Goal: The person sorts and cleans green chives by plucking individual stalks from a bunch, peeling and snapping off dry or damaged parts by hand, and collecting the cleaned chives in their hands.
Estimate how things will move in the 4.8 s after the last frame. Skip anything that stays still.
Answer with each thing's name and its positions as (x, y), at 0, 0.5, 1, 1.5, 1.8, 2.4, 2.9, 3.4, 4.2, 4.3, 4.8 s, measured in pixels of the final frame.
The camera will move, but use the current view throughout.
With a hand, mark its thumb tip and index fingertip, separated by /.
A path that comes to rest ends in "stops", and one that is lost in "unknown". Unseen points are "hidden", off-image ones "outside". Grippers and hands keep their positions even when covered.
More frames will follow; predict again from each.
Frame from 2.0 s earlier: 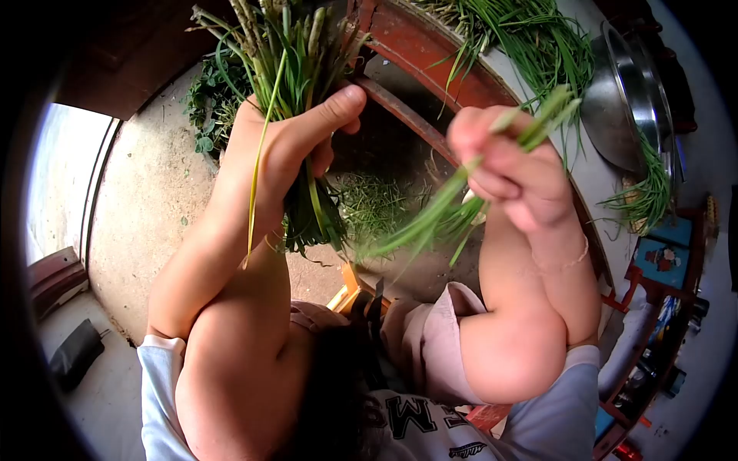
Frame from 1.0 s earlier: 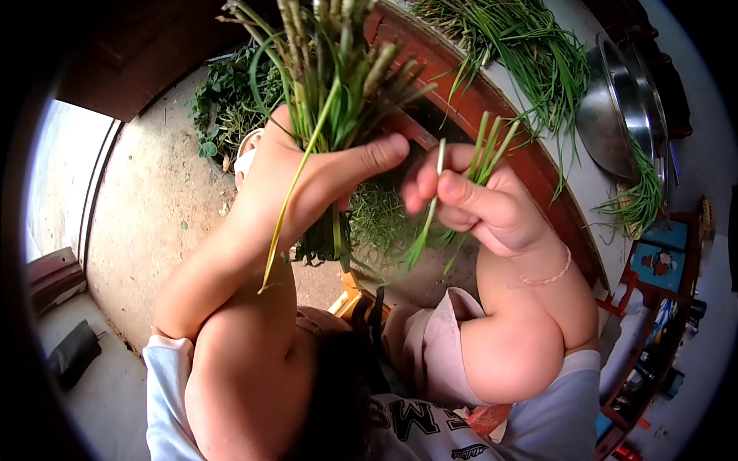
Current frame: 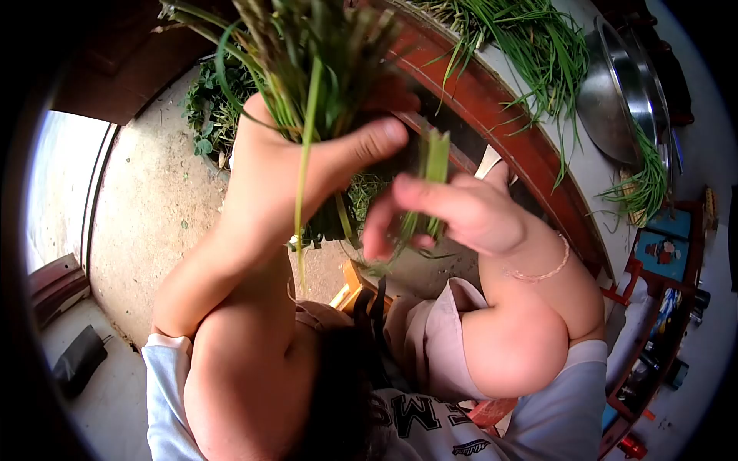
large bunch of chives with brown root ends: (314, 115) (259, 125) (338, 179) (367, 167) (363, 159) (306, 125) (300, 129) (344, 127) (346, 144) (346, 146) (295, 126)
small bunch of chives with pale green ends: (429, 190) (519, 174) (525, 170) (496, 145) (491, 147) (559, 150) (604, 172) (557, 161) (493, 149) (500, 142) (446, 121)
left hand: (401, 133)/(388, 91) (277, 54)/(272, 91) (364, 134)/(404, 124) (413, 173)/(438, 151) (397, 147)/(417, 141) (293, 70)/(317, 80) (309, 85)/(316, 81) (415, 135)/(406, 113) (411, 169)/(399, 152) (404, 165)/(398, 154) (346, 135)/(344, 131)
right hand: (398, 181)/(373, 245) (580, 99)/(506, 63) (573, 90)/(525, 74) (463, 124)/(447, 130) (451, 123)/(440, 127) (573, 97)/(559, 88) (673, 144)/(662, 152) (529, 124)/(520, 134) (447, 149)/(446, 156) (462, 131)/(458, 141) (410, 118)/(406, 114)

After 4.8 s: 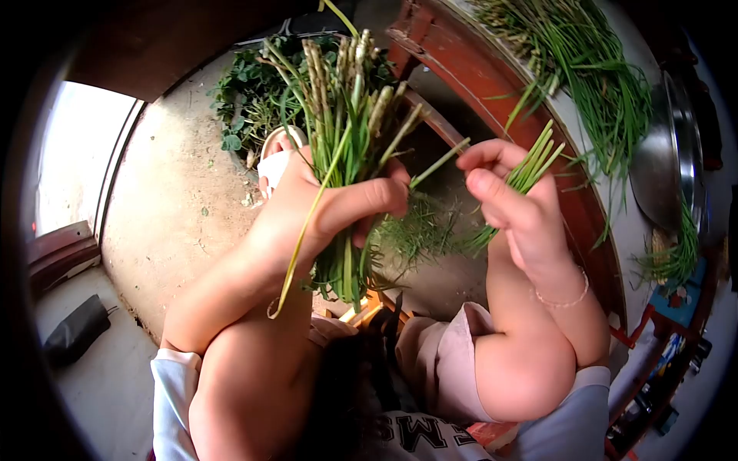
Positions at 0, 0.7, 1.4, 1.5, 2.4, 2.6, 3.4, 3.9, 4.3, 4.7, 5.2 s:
large bunch of chives with brown root ends: (346, 171) (272, 152) (151, 217) (131, 259) (151, 318) (148, 319) (145, 312) (145, 325) (144, 330) (141, 326) (139, 319)
small bunch of chives with pale green ends: (513, 187) (389, 132) (353, 117) (296, 119) (138, 273) (139, 274) (127, 285) (148, 237) (164, 209) (164, 235) (160, 229)
left hand: (407, 194)/(402, 183) (328, 149)/(324, 139) (169, 201)/(179, 215) (138, 239)/(147, 245) (149, 296)/(158, 297) (146, 295)/(154, 292) (150, 289)/(141, 282) (128, 309)/(129, 301) (126, 311)/(128, 303) (123, 312)/(125, 300) (136, 305)/(135, 293)
right hand: (475, 176)/(470, 168) (338, 127)/(342, 136) (324, 107)/(333, 118) (266, 123)/(281, 134) (132, 288)/(140, 281) (132, 290)/(136, 280) (116, 285)/(118, 291) (126, 184)/(120, 205) (146, 166)/(140, 176) (144, 167)/(130, 183) (140, 186)/(134, 213)

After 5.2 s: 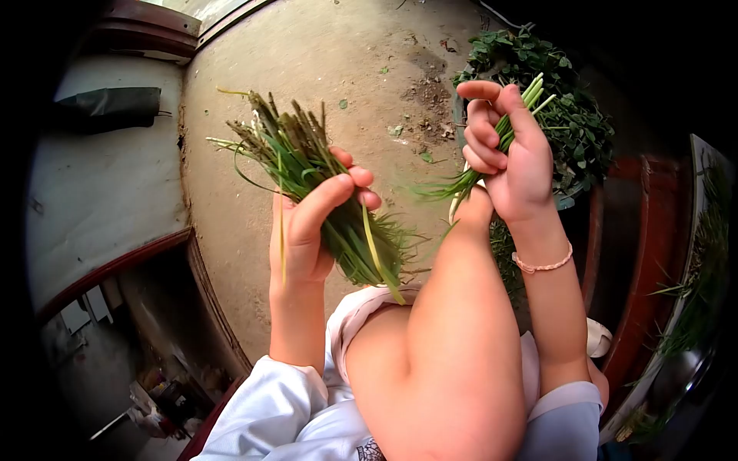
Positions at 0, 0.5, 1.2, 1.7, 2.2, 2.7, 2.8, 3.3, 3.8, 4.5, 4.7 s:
large bunch of chives with brown root ends: (323, 196) (312, 191) (290, 202) (289, 204) (295, 200) (308, 205) (310, 201) (346, 196) (359, 192) stops
small bunch of chives with pale green ends: (490, 148) (490, 185) (602, 253) (616, 290) (611, 287) (610, 281) (609, 272) (484, 158) (451, 170) stops
left hand: (344, 177)/(343, 157) (323, 155)/(326, 144) (281, 153)/(294, 141) (284, 158)/(300, 160) (283, 164)/(299, 149) (297, 160)/(310, 151) (291, 161)/(308, 147) (353, 170)/(368, 152) (396, 183)/(407, 168) (388, 171)/(398, 160) (387, 173)/(393, 163)
right hand: (513, 87)/(464, 88) (566, 79)/(567, 70) (700, 150)/(703, 148) unknown

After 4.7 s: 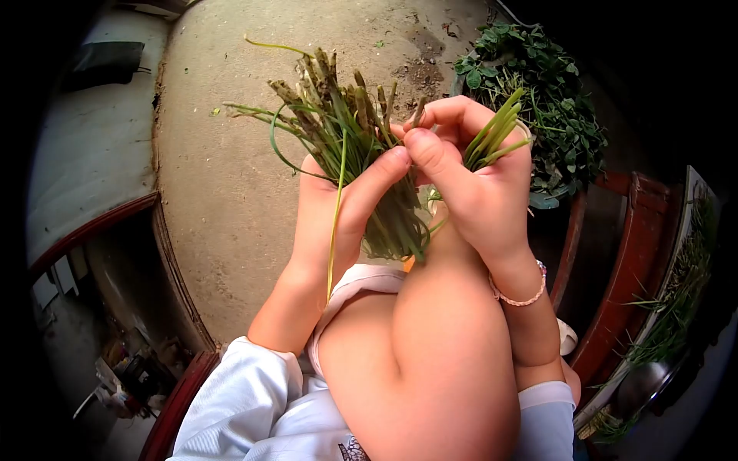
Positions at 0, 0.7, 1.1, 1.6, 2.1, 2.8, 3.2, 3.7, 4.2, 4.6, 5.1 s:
large bunch of chives with brown root ends: (363, 167) (183, 162) (212, 176) (342, 148) (300, 163) (296, 170) (240, 177) (259, 194) (320, 183) (326, 186) (319, 182)
small bunch of chives with pale green ends: (475, 159) (516, 147) (530, 139) (504, 137) (493, 142) (443, 181) (470, 158) (503, 145) (501, 186) (506, 189) (553, 152)
left hand: (400, 148)/(405, 138) (171, 114)/(176, 132) (200, 134)/(206, 127) (408, 147)/(402, 134) (304, 93)/(326, 86) (268, 105)/(290, 84) (150, 110)/(162, 82) (178, 125)/(207, 98) (374, 171)/(363, 155) (408, 202)/(376, 160) (392, 188)/(372, 166)
right hand: (417, 135)/(425, 137) (489, 107)/(485, 110) (514, 93)/(510, 96) (449, 108)/(454, 117) (449, 107)/(449, 106) (391, 174)/(395, 164) (432, 138)/(433, 146) (466, 112)/(465, 123) (423, 167)/(424, 151) (416, 168)/(436, 164) (521, 108)/(515, 111)

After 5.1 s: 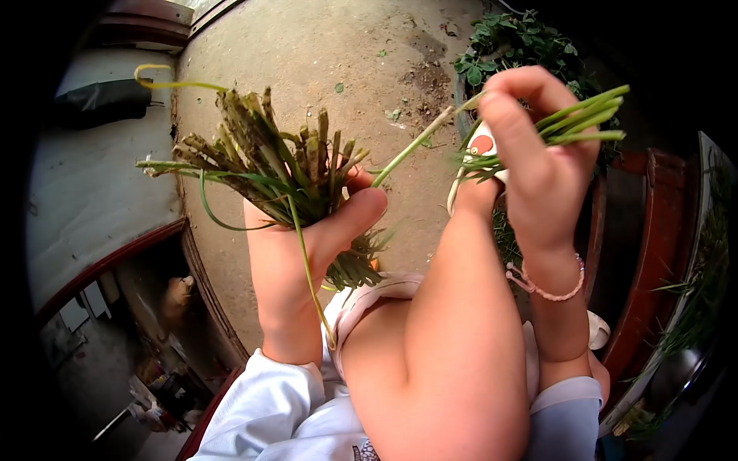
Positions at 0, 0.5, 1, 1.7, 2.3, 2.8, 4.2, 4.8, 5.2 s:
large bunch of chives with brown root ends: (309, 198) (310, 200) (303, 211) (312, 217) (309, 211) (361, 212) (264, 207) (315, 193) (355, 183)
small bunch of chives with pale green ends: (533, 136) (483, 159) (486, 170) (489, 177) (495, 140) (477, 156) (534, 161) (513, 141) (461, 165)
left hand: (378, 195)/(357, 177) (359, 183)/(348, 173) (380, 195)/(353, 175) (367, 198)/(358, 192) (366, 196)/(351, 190) (437, 205)/(392, 151) (227, 151)/(233, 139) (310, 159)/(329, 135) (389, 177)/(398, 149)
right hand: (490, 97)/(486, 101) (412, 159)/(412, 146) (398, 171)/(401, 167) (417, 175)/(429, 179) (438, 117)/(444, 126) (447, 158)/(381, 128) (613, 82)/(609, 38) (515, 85)/(467, 91) (385, 163)/(389, 152)

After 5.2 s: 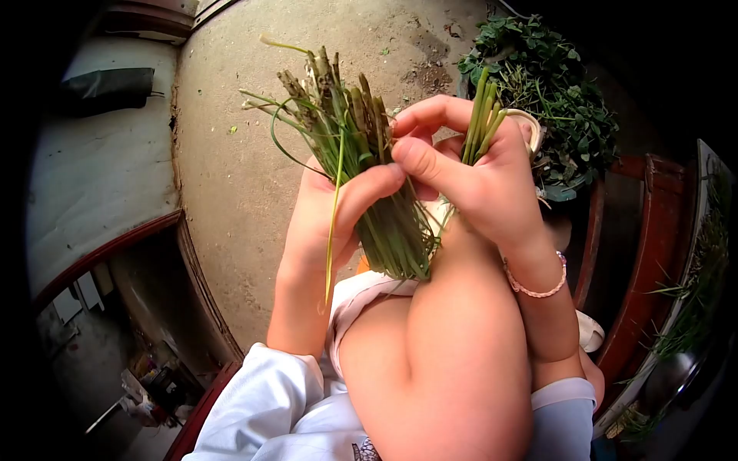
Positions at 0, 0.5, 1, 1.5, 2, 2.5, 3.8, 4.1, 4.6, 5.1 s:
large bunch of chives with brown root ends: (363, 171) (365, 162) (213, 179) (209, 195) (315, 171) (320, 174) (321, 196) (336, 197) (321, 191) (325, 181)
small bunch of chives with pale green ends: (470, 156) (483, 143) (510, 131) (506, 119) (459, 130) (457, 145) (463, 155) (458, 156) (451, 158) (526, 123)
left hand: (398, 165)/(407, 139) (391, 150)/(400, 131) (195, 139)/(195, 144) (208, 155)/(209, 150) (373, 152)/(369, 144) (373, 157)/(369, 157) (368, 165)/(365, 172) (364, 166)/(367, 179) (357, 165)/(359, 178) (358, 155)/(362, 166)
right hand: (396, 150)/(400, 141) (423, 123)/(426, 125) (469, 97)/(455, 98) (462, 88)/(459, 99) (397, 134)/(394, 128) (394, 147)/(399, 146) (391, 147)/(399, 149) (394, 151)/(399, 150) (397, 147)/(402, 150) (501, 92)/(510, 116)

